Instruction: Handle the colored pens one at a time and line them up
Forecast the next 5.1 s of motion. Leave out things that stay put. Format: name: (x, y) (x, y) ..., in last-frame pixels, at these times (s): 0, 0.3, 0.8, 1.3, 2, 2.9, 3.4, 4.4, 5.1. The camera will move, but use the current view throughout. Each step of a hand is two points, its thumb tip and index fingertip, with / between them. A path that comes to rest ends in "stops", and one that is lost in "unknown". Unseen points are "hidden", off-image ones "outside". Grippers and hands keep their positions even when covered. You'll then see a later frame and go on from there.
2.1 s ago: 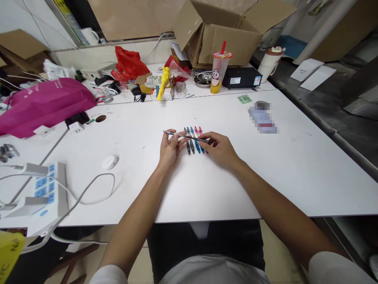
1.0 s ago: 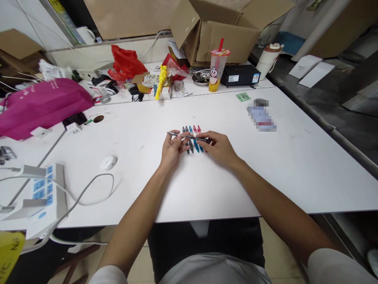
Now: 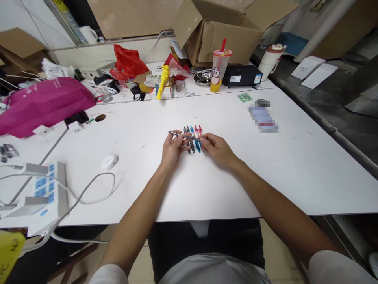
black gel pen: (187, 137) (187, 137) (185, 139) (185, 138) (185, 141) (182, 139) (180, 139) (184, 144) (178, 144)
left hand: (185, 134)/(180, 134) (183, 134)/(180, 134) (185, 135)/(181, 135) (185, 135)/(181, 135) (185, 135)/(175, 124) (184, 134)/(177, 127) (182, 134)/(176, 127) (185, 133)/(175, 126) (182, 136)/(174, 133)
right hand: (200, 140)/(200, 145) (199, 142)/(199, 145) (197, 143)/(196, 150) (195, 144)/(195, 154) (196, 143)/(197, 154) (191, 149)/(192, 158) (189, 150)/(189, 155) (198, 139)/(195, 152) (190, 157)/(184, 146)

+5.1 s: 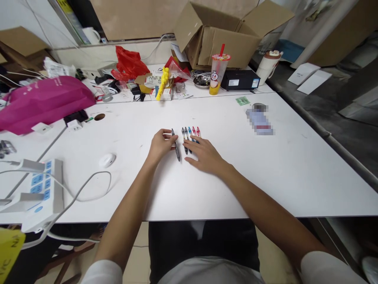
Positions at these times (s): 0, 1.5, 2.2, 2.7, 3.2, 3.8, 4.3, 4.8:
black gel pen: (184, 140) (186, 137) (186, 136) stops
left hand: (180, 136)/(172, 133) (180, 130)/(178, 132) (179, 130)/(178, 135) (176, 130)/(178, 136) (175, 129)/(175, 135) (170, 127)/(169, 134) (166, 126)/(166, 133) (172, 127)/(171, 133)
right hand: (187, 157)/(182, 146) (191, 144)/(190, 142) (196, 140)/(196, 135) (195, 142)/(193, 138) (196, 141)/(194, 134) (200, 141)/(197, 137) (204, 142)/(204, 138) (198, 140)/(197, 140)

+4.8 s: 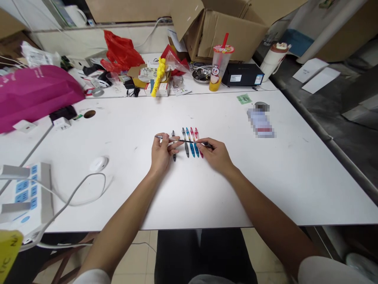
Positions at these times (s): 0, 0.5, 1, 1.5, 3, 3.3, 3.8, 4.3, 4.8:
black gel pen: (182, 141) (177, 142) (181, 153) (178, 153) (176, 149) (175, 149) (171, 150) stops
left hand: (168, 132)/(167, 137) (160, 130)/(162, 136) (172, 134)/(172, 139) (168, 133)/(169, 139) (177, 137)/(175, 140) (173, 135)/(174, 141) (175, 136)/(175, 141) (173, 136)/(172, 138) (172, 136)/(165, 129)
right hand: (197, 146)/(196, 145) (199, 142)/(199, 145) (195, 147)/(194, 147) (196, 149)/(194, 145) (194, 149)/(194, 148) stops

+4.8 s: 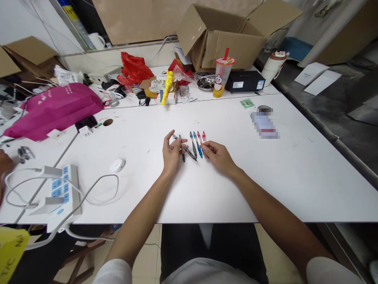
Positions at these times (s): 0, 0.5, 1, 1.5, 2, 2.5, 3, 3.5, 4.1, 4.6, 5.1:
black gel pen: (194, 146) (194, 146) (194, 146) (194, 146) (194, 146) (194, 144) (192, 155) stops
left hand: (182, 138)/(175, 132) (183, 139)/(176, 130) (183, 148)/(184, 144) (184, 147)/(186, 143) (181, 144)/(183, 142) (177, 137)/(180, 138) (184, 147)/(184, 150) (182, 150)/(182, 153) (180, 149)/(180, 153) (180, 149)/(181, 154) (176, 148)/(178, 153)
right hand: (202, 147)/(201, 150) (194, 165)/(186, 155) (189, 161)/(185, 155) (190, 162)/(183, 153) (195, 156)/(189, 151) (202, 150)/(196, 146) (202, 158)/(198, 162) (201, 159)/(200, 153) (198, 160)/(196, 157) stops

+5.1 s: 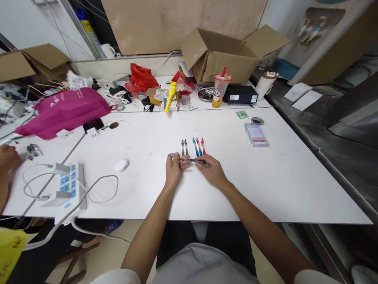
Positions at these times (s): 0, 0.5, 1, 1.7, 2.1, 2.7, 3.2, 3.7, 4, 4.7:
left hand: (178, 151)/(179, 156) (169, 150)/(171, 155) (173, 151)/(174, 156) (177, 152)/(178, 155) (178, 152)/(178, 156) (172, 150)/(170, 151) (181, 153)/(181, 156) (180, 153)/(180, 155) (185, 155)/(184, 156) (187, 156)/(184, 156)
right hand: (197, 164)/(195, 161) (209, 159)/(207, 159) (203, 162)/(203, 161) (203, 161)/(202, 164) (201, 163)/(199, 163) (205, 159)/(204, 160) (205, 160)/(200, 159) (202, 165)/(199, 162) (201, 166)/(197, 162) (201, 165)/(200, 166)

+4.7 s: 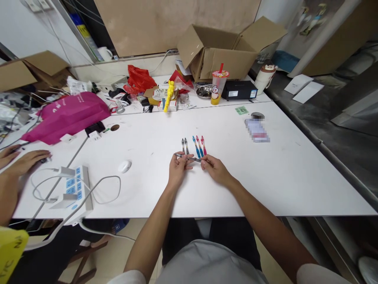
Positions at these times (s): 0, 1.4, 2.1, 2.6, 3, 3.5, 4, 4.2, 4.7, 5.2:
black gel pen: (191, 159) (190, 159) (188, 163) (188, 162) (193, 151) (190, 149) stops
blue gel pen: (197, 148) (197, 148) (197, 148) (197, 148) (197, 148) (197, 148) (197, 148) (193, 146) (184, 160) (187, 160)
left hand: (187, 155)/(185, 155) (187, 155)/(184, 156) (183, 154)/(176, 148) (186, 155)/(175, 145) (178, 154)/(182, 168) (178, 157)/(183, 163) (182, 167)/(183, 168) (182, 168)/(182, 170) (180, 153)/(183, 151) (181, 154)/(182, 156)
right hand: (201, 163)/(200, 164) (200, 161)/(201, 171) (201, 161)/(197, 164) (195, 172)/(200, 178) (196, 161)/(201, 170) (197, 154)/(201, 158) (196, 151)/(199, 152) (196, 150)/(198, 152) (193, 161)/(195, 164) (195, 164)/(197, 173)

